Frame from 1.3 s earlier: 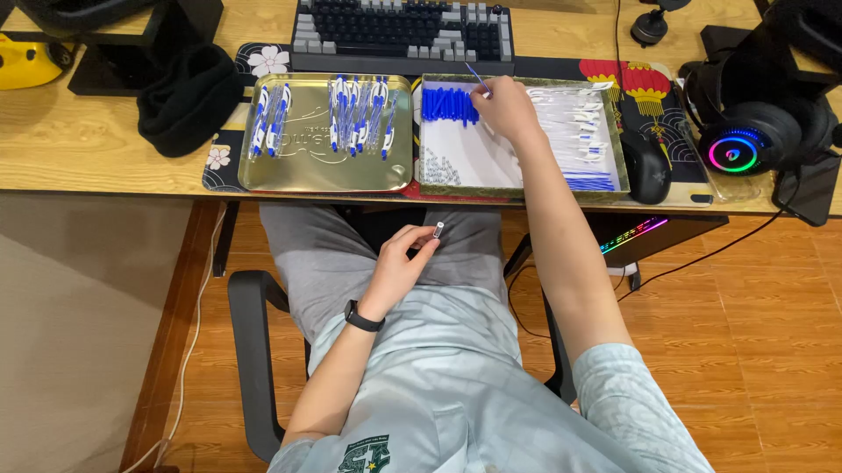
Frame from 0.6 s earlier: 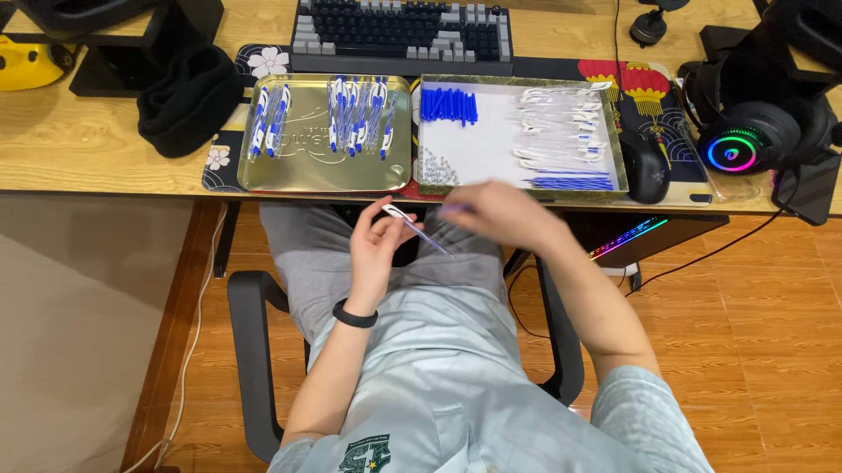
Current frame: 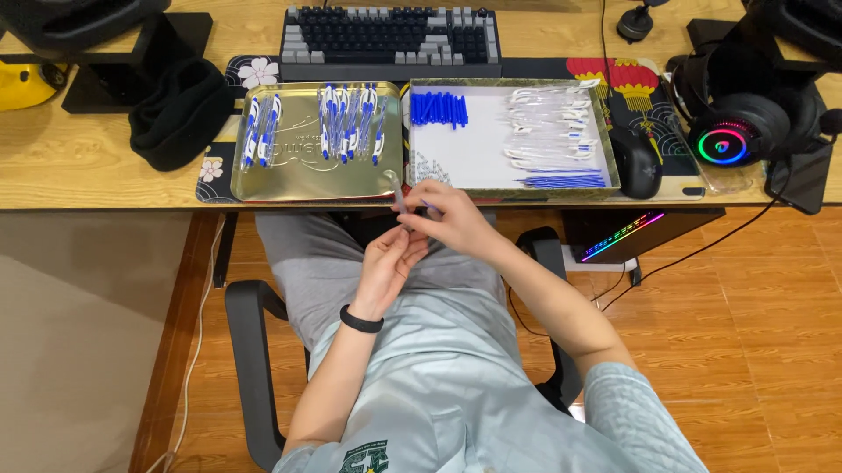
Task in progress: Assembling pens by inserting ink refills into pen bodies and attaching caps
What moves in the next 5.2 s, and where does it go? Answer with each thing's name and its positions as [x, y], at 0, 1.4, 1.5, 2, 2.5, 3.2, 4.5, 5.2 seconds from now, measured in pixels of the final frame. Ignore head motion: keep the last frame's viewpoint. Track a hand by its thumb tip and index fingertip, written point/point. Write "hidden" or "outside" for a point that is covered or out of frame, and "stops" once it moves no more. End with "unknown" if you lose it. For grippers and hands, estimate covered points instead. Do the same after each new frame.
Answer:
thin blue rod: [429, 205] [466, 113] [456, 129] [478, 140] [504, 153] [587, 120] [574, 151] [532, 168]
clear pen barrel with white clip: [399, 197] [418, 115] [424, 123] hidden hidden [585, 131] hidden hidden
blue ink refill: [401, 214] [419, 205] [416, 205] [401, 203] hidden hidden hidden hidden
clear pen barrel with white clip: [270, 129] [270, 129] [270, 129] [270, 129] [270, 129] [270, 129] [269, 123] [293, 120]
left hand: [405, 232]/[415, 226] [412, 234]/[420, 229] [412, 233]/[419, 228] [404, 229]/[413, 228] [406, 231]/[427, 227] [412, 231]/[431, 235] [268, 154]/[263, 150] [276, 150]/[275, 156]
right hand: [402, 219]/[403, 211] [425, 142]/[428, 139] [438, 145]/[446, 139] [416, 158]/[412, 165] [497, 165]/[489, 160] [575, 132]/[578, 144] [571, 165]/[551, 163] [527, 185]/[510, 177]

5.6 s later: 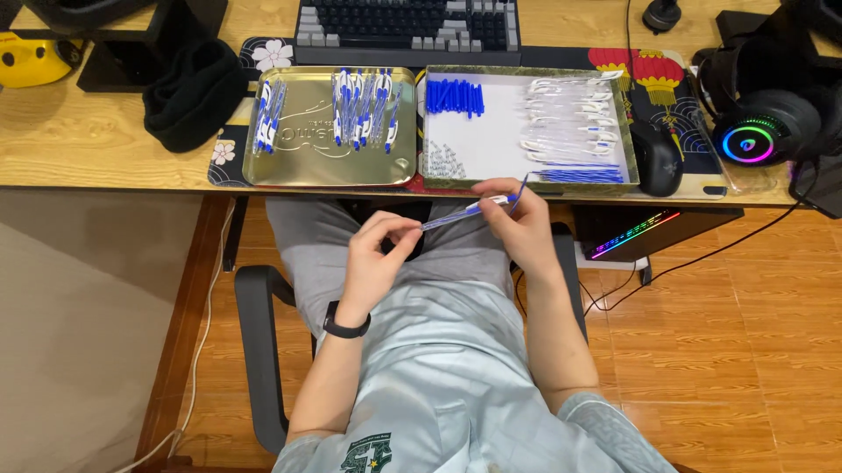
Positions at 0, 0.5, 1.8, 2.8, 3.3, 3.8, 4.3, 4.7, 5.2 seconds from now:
thin blue rod: [521, 189] [463, 202] [454, 237] [455, 223] [527, 202] [559, 180] [511, 104] [481, 57] [499, 73]
clear pen barrel with white clip: [466, 213] [438, 225] [415, 217] [428, 230] [445, 230] [432, 219] [429, 224] stops
blue pen plunger cap: [510, 198] [449, 208] [390, 197] [431, 220] [478, 207] [520, 155] [487, 91] [471, 87] [479, 102]
left hand: [420, 232]/[419, 223] [436, 236]/[436, 227] [410, 217]/[409, 210] [435, 231]/[422, 229] [443, 237]/[444, 229] [436, 231]/[432, 219] [425, 223]/[424, 208] [424, 224]/[425, 217] [420, 222]/[406, 194]
right hand: [481, 203]/[478, 186] [448, 218]/[439, 198] [428, 227]/[417, 220] [429, 226]/[425, 213] [491, 198]/[482, 194] [524, 174]/[518, 168] [485, 113]/[489, 98] [473, 88]/[474, 85] [487, 87]/[485, 107]

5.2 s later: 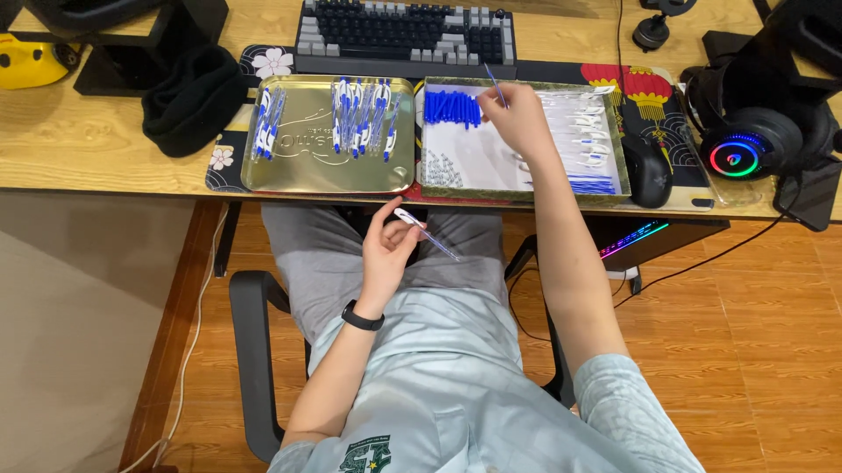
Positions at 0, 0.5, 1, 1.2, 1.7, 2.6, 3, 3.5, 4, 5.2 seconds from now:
thin blue rod: [495, 84] [476, 210] [506, 207] [474, 212] [511, 203] [531, 170] [485, 131] [466, 150] [427, 220] [605, 131]
clear pen barrel with white clip: [428, 234] [440, 241] [439, 219] [444, 216] [477, 196] [527, 172] [494, 127] [473, 144] hidden [598, 111]
blue ink refill: [437, 242] [447, 246] [445, 219] [446, 223] [450, 232] [450, 222] [451, 216] [448, 211] [389, 214] [578, 178]
left hand: [416, 229]/[402, 201] [408, 226]/[414, 216] [407, 226]/[410, 217] [424, 235]/[430, 231] [440, 248]/[442, 249] [438, 246]/[440, 246] [434, 243]/[438, 242] [432, 239]/[436, 240] [413, 231]/[423, 233] [432, 236]/[446, 227]
right hand: [484, 97]/[481, 117] [455, 222]/[448, 213] [468, 221]/[468, 204] [436, 225]/[441, 215] [471, 201]/[471, 191] [489, 171]/[485, 168] [479, 147]/[483, 146] [467, 160]/[473, 163] [407, 224]/[399, 213] [597, 151]/[599, 106]

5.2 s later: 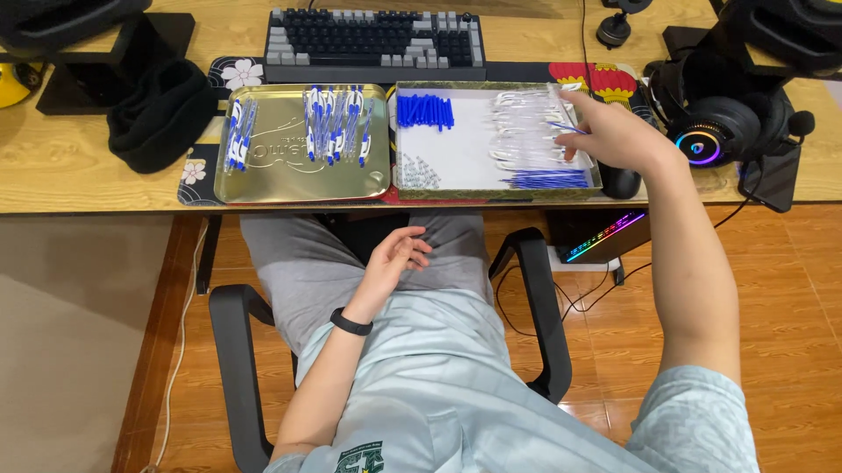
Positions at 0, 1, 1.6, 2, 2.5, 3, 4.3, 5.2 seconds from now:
thin blue rod: [568, 127] [551, 113] [541, 89] [450, 177] [551, 138] [645, 102] [581, 160] [582, 157]
clear pen barrel with white clip: [560, 108] [529, 100] [522, 97] hidden hidden hidden hidden hidden
clear pen with white clip and blue cap: [311, 124] [311, 124] [311, 124] [311, 124] [311, 124] [311, 124] [289, 130] [288, 118]
black computer mouse: [618, 172] [618, 172] [618, 172] [618, 172] [618, 172] [618, 172] [610, 149] [606, 144]
left hand: [409, 239]/[423, 229] [398, 234]/[422, 235] [406, 237]/[422, 236] [409, 239]/[419, 231] [387, 229]/[399, 222] [318, 175]/[324, 164] [290, 155]/[292, 149] [282, 150]/[284, 134]
right hand: [561, 147]/[561, 103] [542, 120]/[539, 82] [543, 106]/[541, 96] [460, 181]/[451, 178] [548, 130]/[537, 125] [646, 122]/[632, 124] [597, 149]/[603, 133] [594, 144]/[604, 128]

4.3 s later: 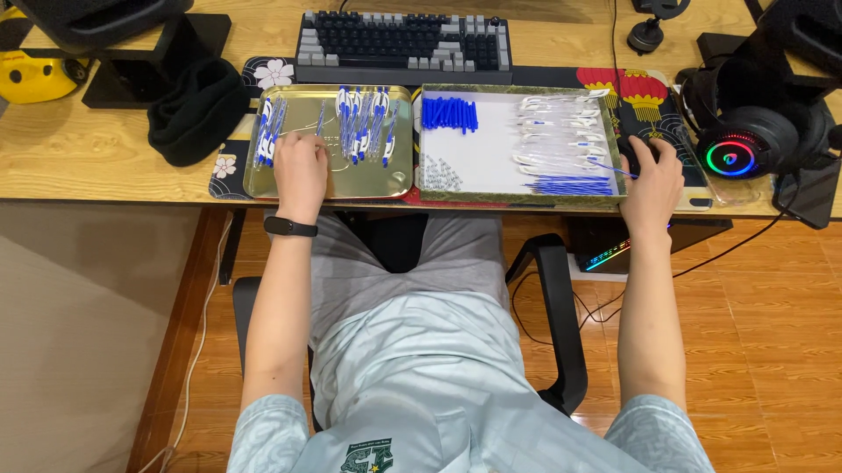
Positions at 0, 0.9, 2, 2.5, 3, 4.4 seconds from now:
clear pen with white clip and blue cap: [318, 129] [318, 116] [434, 260] [417, 248] [420, 237] [418, 230]
left hand: [318, 153]/[320, 147] [311, 148]/[314, 132] [439, 257]/[434, 249] [431, 249]/[427, 244] [426, 243]/[424, 231] [415, 235]/[417, 226]
right hand: [626, 156]/[633, 140] [624, 151]/[635, 135] [626, 156]/[647, 129] [627, 155]/[645, 129] [627, 152]/[646, 128] [627, 160]/[647, 143]

